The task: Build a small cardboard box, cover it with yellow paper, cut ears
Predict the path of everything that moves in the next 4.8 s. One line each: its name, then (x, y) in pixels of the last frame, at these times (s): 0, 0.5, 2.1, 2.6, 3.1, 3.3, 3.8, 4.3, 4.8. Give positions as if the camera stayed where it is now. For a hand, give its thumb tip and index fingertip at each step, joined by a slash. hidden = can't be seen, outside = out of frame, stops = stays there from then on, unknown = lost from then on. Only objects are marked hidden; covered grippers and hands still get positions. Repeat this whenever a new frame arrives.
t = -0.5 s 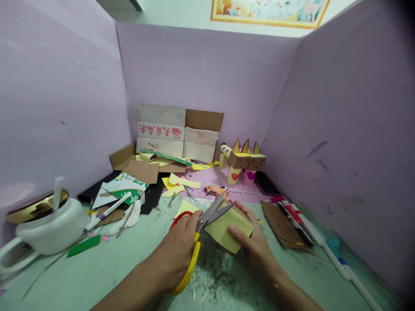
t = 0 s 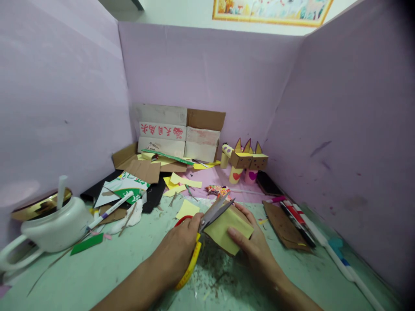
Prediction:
small cardboard box with yellow paper top: (229, 228) (228, 227) (220, 237) (207, 224) (216, 219) (223, 214) (216, 234) (217, 227) (221, 225)
right hand: (230, 226)/(236, 205) (230, 226)/(234, 205) (232, 216)/(220, 208) (228, 220)/(218, 205) (207, 245)/(225, 196) (220, 229)/(229, 198) (229, 219)/(218, 206) (218, 253)/(222, 202) (221, 245)/(225, 199)

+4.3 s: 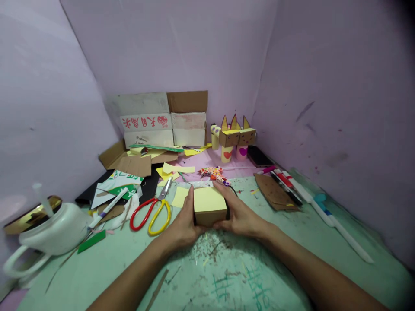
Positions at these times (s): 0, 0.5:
left hand: (210, 227)/(193, 187) (207, 215)/(191, 185)

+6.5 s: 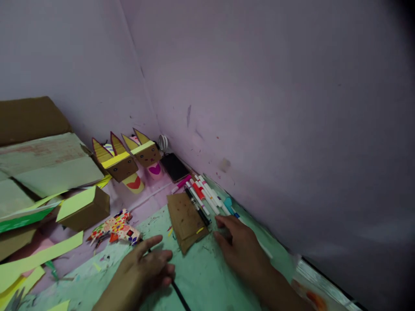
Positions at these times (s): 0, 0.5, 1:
flat brown cardboard piece: (186, 221) (184, 215) (171, 215)
black marker: (202, 210) (215, 223) (224, 232)
left hand: (173, 252)/(161, 236) (177, 224)/(175, 225) (162, 225)/(158, 231)

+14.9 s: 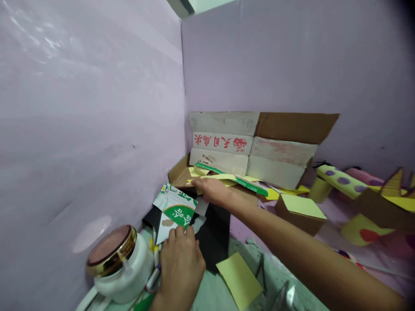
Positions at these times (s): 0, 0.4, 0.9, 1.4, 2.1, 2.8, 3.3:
large flattened carton with red lettering: (248, 158) (249, 156) (248, 157) (248, 143) (249, 144) (251, 144) (253, 146)
red and white plastic bag: hidden hidden hidden (241, 186) (241, 186) (234, 193) (237, 194)
left hand: (191, 242)/(193, 237) (183, 265)/(190, 242) (181, 268)/(192, 241) (194, 267)/(200, 232) (234, 171)/(234, 167) (232, 178)/(230, 175) (224, 186)/(226, 180)
right hand: (203, 191)/(192, 185) (208, 167)/(202, 163) (224, 194)/(206, 182) (231, 171)/(214, 165) (247, 177)/(242, 169) (248, 224)/(233, 208) (252, 236)/(231, 209)

